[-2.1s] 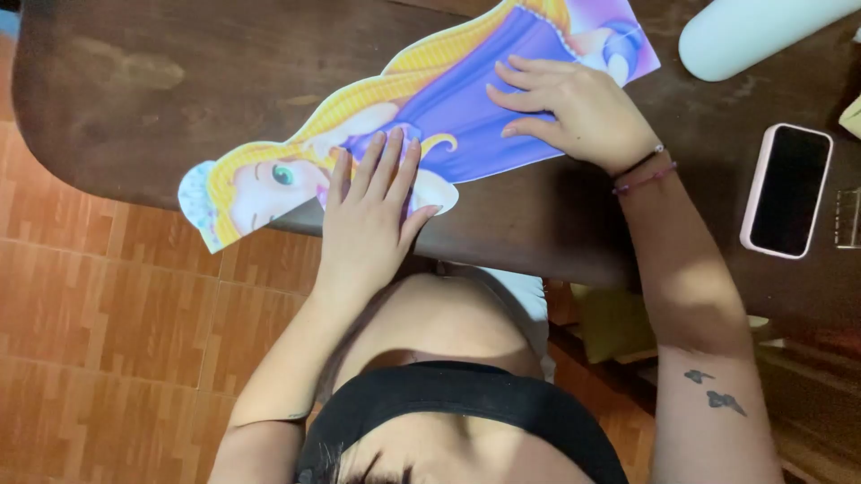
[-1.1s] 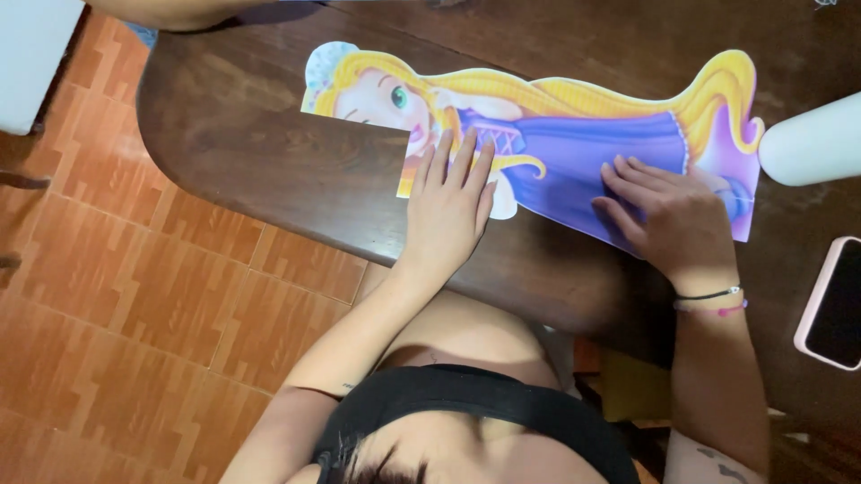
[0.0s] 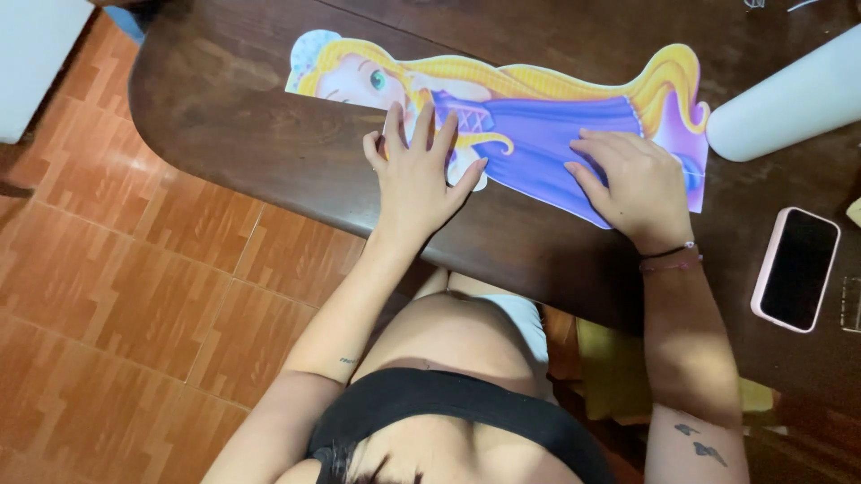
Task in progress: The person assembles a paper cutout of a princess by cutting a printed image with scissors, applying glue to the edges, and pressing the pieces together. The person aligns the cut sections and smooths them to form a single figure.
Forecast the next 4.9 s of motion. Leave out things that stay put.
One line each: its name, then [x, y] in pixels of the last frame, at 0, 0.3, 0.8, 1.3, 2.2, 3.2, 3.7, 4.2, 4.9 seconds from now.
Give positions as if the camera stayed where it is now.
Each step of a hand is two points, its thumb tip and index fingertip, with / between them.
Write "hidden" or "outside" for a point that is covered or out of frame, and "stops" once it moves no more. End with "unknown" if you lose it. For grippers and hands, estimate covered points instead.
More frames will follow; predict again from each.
left hand: [482, 159]/[454, 116] [486, 164]/[452, 124] [493, 191]/[490, 160] [488, 204]/[462, 210] [425, 125]/[392, 101] [483, 204]/[459, 215] [461, 203]/[482, 186] [488, 212]/[454, 230] [457, 209]/[489, 187]
right hand: [572, 164]/[572, 145] [595, 141]/[615, 154] [671, 120]/[665, 154] [655, 132]/[645, 162] [586, 151]/[609, 161] [578, 151]/[601, 161] [594, 145]/[599, 180] [597, 143]/[604, 182] [594, 143]/[597, 182]

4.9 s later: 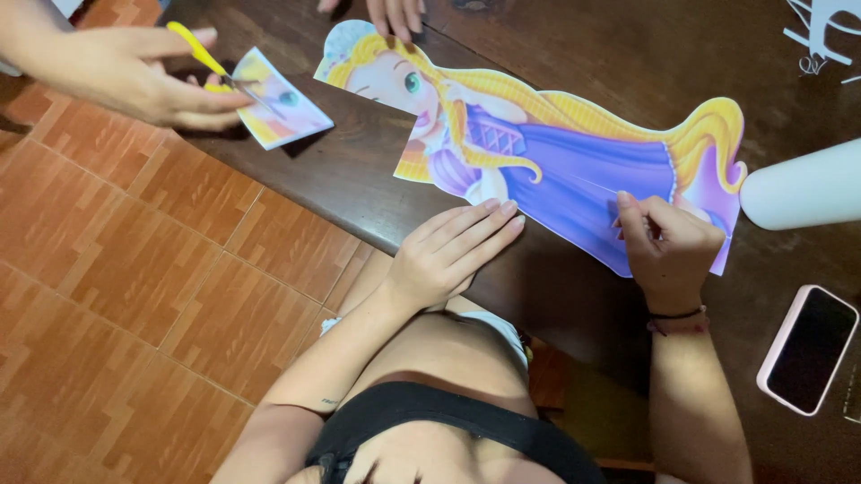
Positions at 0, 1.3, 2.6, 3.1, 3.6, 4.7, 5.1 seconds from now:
left hand: [478, 246]/[515, 227] [481, 242]/[509, 224] [482, 244]/[502, 228] [481, 245]/[501, 230] [483, 244]/[501, 231] [480, 245]/[499, 233] [450, 207]/[462, 187]
right hand: [627, 193]/[622, 234] [624, 196]/[620, 232] [619, 197]/[618, 231] [618, 198]/[617, 232] [616, 197]/[614, 231] [620, 195]/[618, 230] [601, 200]/[621, 212]

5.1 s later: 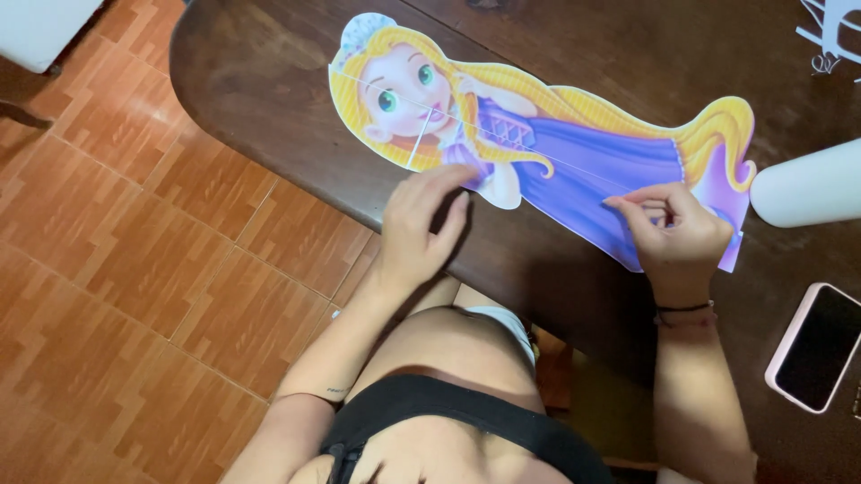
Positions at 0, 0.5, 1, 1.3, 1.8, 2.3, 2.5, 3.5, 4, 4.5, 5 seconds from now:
purple dress cutout piece with sleeve: [568, 198] [568, 198] [568, 198] [568, 198] [568, 198] [568, 198] [566, 194] [617, 273] [608, 277] [606, 278] [574, 296]
small half-face cutout piece: [381, 112] [381, 112] [381, 112] [381, 112] [381, 112] [381, 112] [371, 110] [433, 173] [386, 161] stops
white glue bottle with red nozzle: [814, 184] [814, 184] [814, 184] [814, 184] [814, 184] [814, 184] [814, 184] [814, 184] outside outside [837, 175]
left hand: [462, 196]/[475, 176] [317, 123]/[241, 89] [340, 123]/[254, 83] [353, 126]/[291, 70] [492, 148]/[510, 56] [433, 216]/[431, 133] [436, 222]/[428, 143] [474, 282]/[476, 218] [441, 267]/[427, 192] [502, 309]/[503, 237] [422, 238]/[453, 223]
right hand: [611, 192]/[631, 204] [676, 189]/[646, 177] [682, 188]/[707, 135] [648, 174]/[673, 138] [822, 216]/[858, 202] [578, 268]/[613, 221] [562, 276]/[588, 232] [665, 301]/[662, 301] [843, 145]/outside outside [858, 148]/outside

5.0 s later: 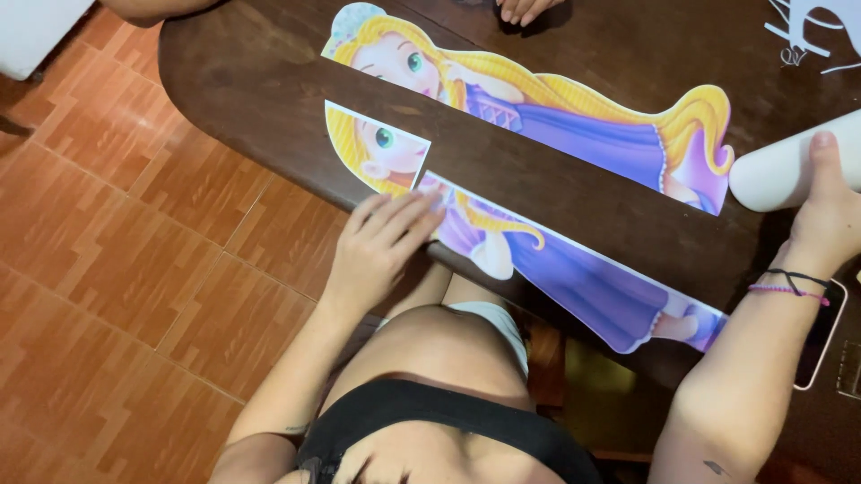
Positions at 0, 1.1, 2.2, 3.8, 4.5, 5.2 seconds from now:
purple dress cutout piece with sleeve: [562, 276] [570, 253] [571, 251] [585, 250] [562, 260] [544, 270]
white glue bottle with red nozzle: [807, 163] [808, 164] [809, 164] outside [807, 154] [807, 154]
left hand: [413, 224]/[442, 209] [482, 203]/[454, 142] [503, 243]/[494, 180] [545, 301]/[545, 229] [548, 332]/[573, 270] [408, 191]/[374, 146]
right hand: [824, 136]/[842, 146] [810, 137]/[840, 150] [804, 140]/[835, 152] [798, 146]/outside unknown

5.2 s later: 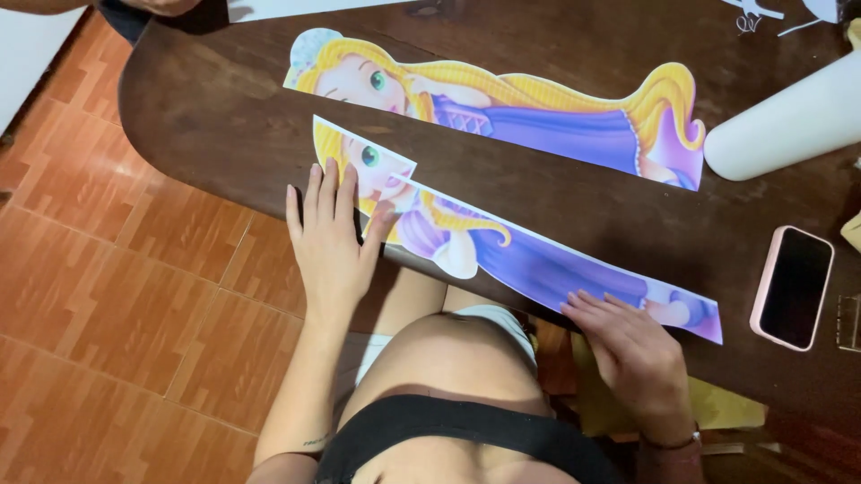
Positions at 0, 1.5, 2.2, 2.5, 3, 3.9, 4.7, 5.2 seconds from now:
purple dress cutout piece with sleeve: [538, 266] [594, 258] [601, 251] stops
small half-face cutout piece: [363, 164] [381, 156] [405, 217] [542, 69] [568, 78] [562, 81] stops
white glue bottle with red nozzle: [794, 116] [794, 116] [824, 106] [831, 93] [809, 78] [754, 83] stops
left hand: [390, 209]/[349, 168] [408, 220]/[392, 178] [394, 231]/[416, 227] [579, 113]/[585, 110] [597, 115]/[601, 114] [582, 108]/[593, 108] stops
right hand: [588, 321]/[567, 305] [653, 309]/[627, 291] [796, 76]/outside [730, 92]/outside [728, 154]/[758, 116] [712, 165]/[704, 142] [717, 159]/[695, 138] [717, 160]/[695, 136]

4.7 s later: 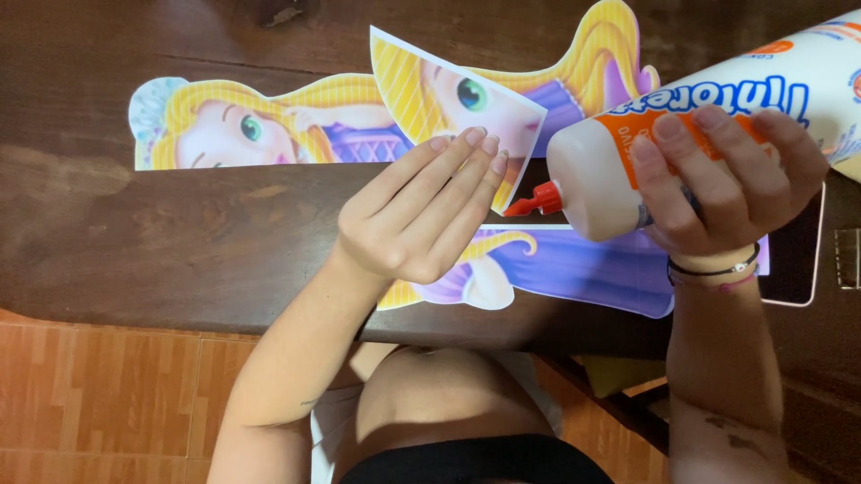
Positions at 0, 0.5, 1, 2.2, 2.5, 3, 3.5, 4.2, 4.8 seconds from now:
small half-face cutout piece: [457, 116] [459, 114] [459, 116] [463, 118] [465, 120] [467, 123] [469, 125] [473, 126] [462, 172]
white glue bottle with red nozzle: [710, 128] [710, 125] [716, 122] [738, 102] [740, 98] [746, 91] [749, 89] [847, 46] [854, 61]
left hand: [487, 167]/[502, 159] [493, 162]/[503, 159] [505, 161]/[502, 157] [509, 160]/[507, 164] [510, 166]/[511, 167] [516, 168]/[513, 171] [513, 171]/[513, 172] [514, 179]/[514, 181] [511, 242]/[504, 238]
right hand: [676, 174]/[644, 149] [677, 176]/[643, 146] [680, 168]/[647, 131] [685, 123]/[678, 99] [661, 118]/[683, 93] [662, 100]/[694, 77] [662, 90]/[700, 68] [738, 31]/outside [824, 12]/outside

